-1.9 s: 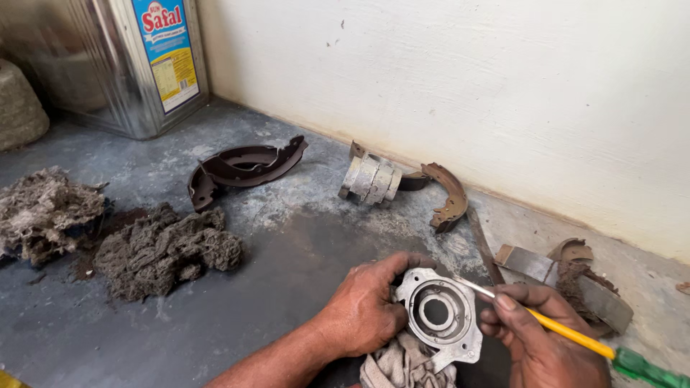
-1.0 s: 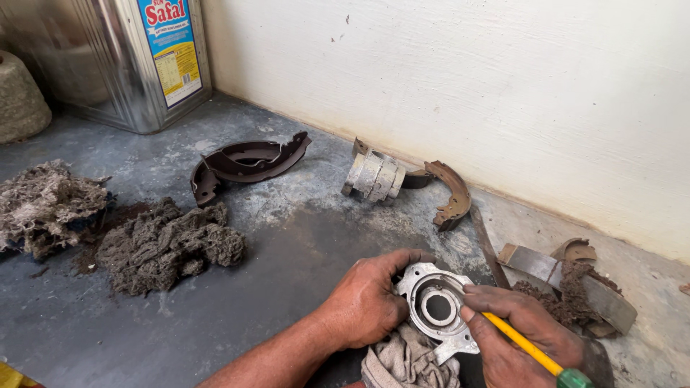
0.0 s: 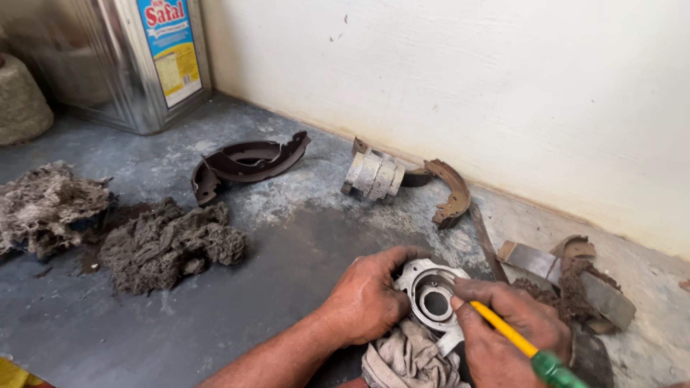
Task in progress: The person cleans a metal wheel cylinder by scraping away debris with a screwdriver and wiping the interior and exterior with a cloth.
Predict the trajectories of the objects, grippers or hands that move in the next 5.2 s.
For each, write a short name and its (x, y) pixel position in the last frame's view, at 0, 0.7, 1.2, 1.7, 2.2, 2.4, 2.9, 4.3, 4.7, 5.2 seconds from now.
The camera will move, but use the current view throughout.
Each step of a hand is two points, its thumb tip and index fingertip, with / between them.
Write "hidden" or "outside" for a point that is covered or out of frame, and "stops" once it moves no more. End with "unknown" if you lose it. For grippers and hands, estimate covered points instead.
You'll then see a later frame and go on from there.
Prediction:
green and yellow screwdriver: (517, 341) (489, 347) (489, 353) (503, 360) (503, 362) (512, 368) (495, 363) (499, 345) (502, 342) (494, 338)
right hand: (459, 297)/(462, 287) (445, 299)/(449, 290) (451, 314)/(453, 296) (435, 326)/(436, 315) (440, 331)/(440, 317) (435, 337)/(434, 326) (432, 316)/(432, 305) (446, 298)/(446, 297) (450, 300)/(453, 294) (449, 294)/(451, 288)

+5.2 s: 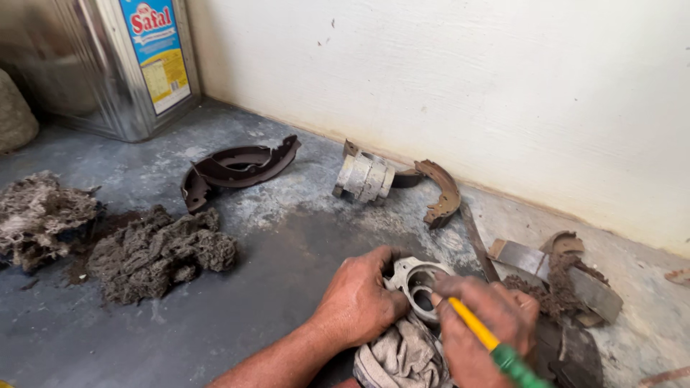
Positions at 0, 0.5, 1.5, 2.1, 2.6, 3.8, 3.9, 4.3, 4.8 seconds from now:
green and yellow screwdriver: (484, 336) (533, 338) (535, 322) (674, 362) (507, 306) (483, 302) stops
dirty grey-white cloth: (400, 357) (400, 357) (400, 357) (400, 357) (407, 355) (548, 340) (544, 342) (496, 339) (480, 329)
left hand: (401, 297)/(403, 256) (409, 304)/(407, 248) (443, 321)/(415, 258) (425, 289)/(389, 236) (393, 294)/(377, 300) (453, 339)/(413, 243) (453, 342)/(412, 245) (444, 336)/(415, 251) (439, 333)/(411, 253)
right hand: (440, 294)/(442, 288) (470, 301)/(473, 291) (467, 297)/(467, 289) (577, 312)/(571, 307) (497, 324)/(514, 313) (599, 301)/(593, 292) (592, 298)/(588, 297) (504, 294)/(509, 294) (497, 278)/(503, 281)

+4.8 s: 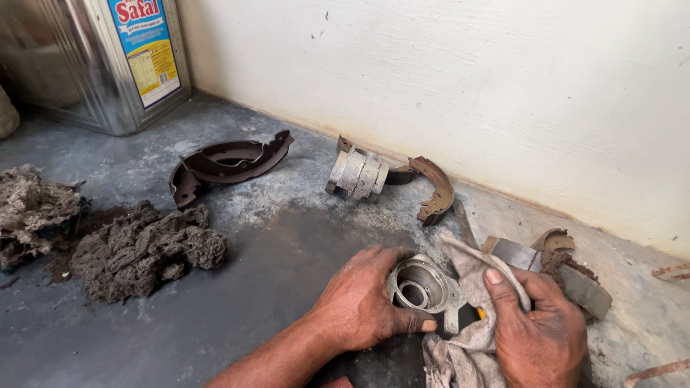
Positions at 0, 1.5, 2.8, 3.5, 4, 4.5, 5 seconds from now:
dirty grey-white cloth: (474, 329) (434, 339) (483, 345) (476, 351) (455, 355) (425, 354) (421, 350)
left hand: (434, 333)/(405, 252) (431, 341)/(410, 261) (434, 333)/(409, 245) (443, 350)/(409, 254) (435, 363)/(394, 241) (432, 356)/(397, 255) (427, 349)/(394, 251)
right hand: (492, 278)/(497, 280) (430, 300)/(426, 269) (516, 299)/(523, 290) (498, 292)/(504, 291) (467, 296)/(463, 275) (423, 287)/(411, 266) (438, 299)/(428, 270)

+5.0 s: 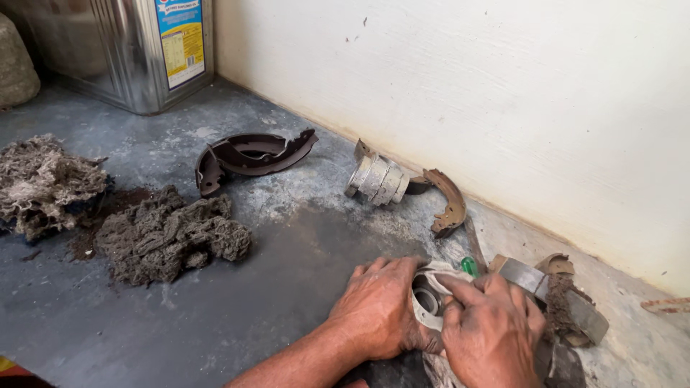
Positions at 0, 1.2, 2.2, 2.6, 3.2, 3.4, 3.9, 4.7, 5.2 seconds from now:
round flanged metal cylinder housing: (431, 296) (433, 296) (433, 285) (441, 284) (440, 247) (457, 303) (445, 301) (444, 300) (442, 296)
green and yellow screwdriver: (473, 276) (473, 276) (473, 276) (473, 276) (473, 276) (503, 326) (506, 301) (573, 365) (555, 364)
dirty grey-white cloth: (440, 356) (462, 360) (485, 353) (466, 342) (394, 362) stops
left hand: (446, 356)/(415, 258) (451, 360)/(411, 264) (439, 346)/(421, 250) (443, 338)/(437, 241) (480, 314)/(402, 211) (489, 375)/(436, 265) (454, 370)/(431, 262) (430, 350)/(430, 264) (437, 345)/(433, 255)
right hand: (453, 309)/(443, 280) (471, 296)/(472, 287) (525, 323)/(510, 309) (482, 316)/(487, 300) (456, 307)/(442, 292) (499, 327)/(510, 324) (504, 320)/(505, 331) (522, 336)/(541, 340) (512, 333)/(529, 337)

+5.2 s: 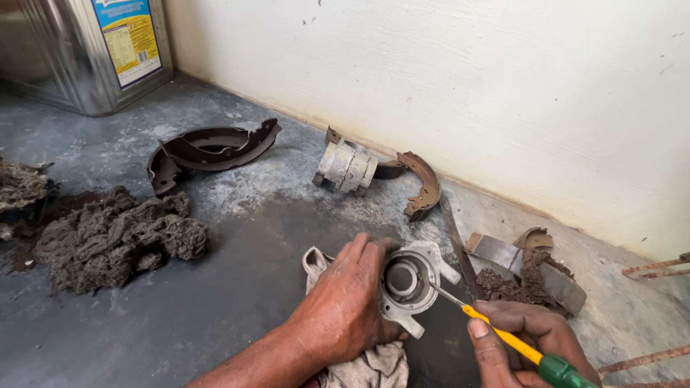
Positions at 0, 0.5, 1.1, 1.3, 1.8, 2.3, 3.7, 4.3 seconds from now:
round flanged metal cylinder housing: (408, 282) (407, 278) (418, 282) (413, 287) (399, 262) (398, 268) (394, 265) (392, 262)
green and yellow screwdriver: (523, 348) (496, 351) (489, 351) (488, 351) (482, 354) (472, 337) (432, 312) (435, 311)
left hand: (404, 335)/(396, 239) (394, 333)/(391, 242) (411, 287)/(386, 236) (394, 295)/(387, 234) (379, 274)/(380, 232) (370, 275)/(377, 231) (373, 277)/(377, 239) (375, 277)/(384, 240)
right hand: (487, 316)/(505, 319) (468, 320)/(479, 321) (461, 321)/(467, 324) (463, 322)/(470, 324) (458, 329)/(473, 332) (447, 312)/(457, 308) (421, 297)/(423, 286) (420, 301)/(423, 287)

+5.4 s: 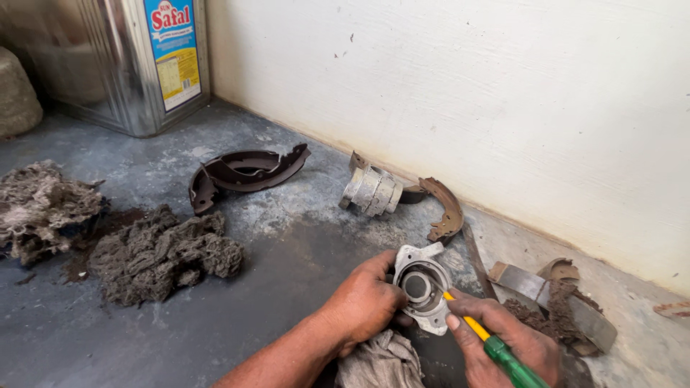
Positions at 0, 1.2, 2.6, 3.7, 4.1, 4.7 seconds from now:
green and yellow screwdriver: (479, 330) (483, 331) (492, 322) (485, 332) (483, 325) (490, 326)
left hand: (405, 300)/(422, 266) (402, 301)/(420, 270) (399, 302)/(415, 273) (402, 309)/(405, 263) (403, 307)/(420, 271) (405, 305)/(416, 267)

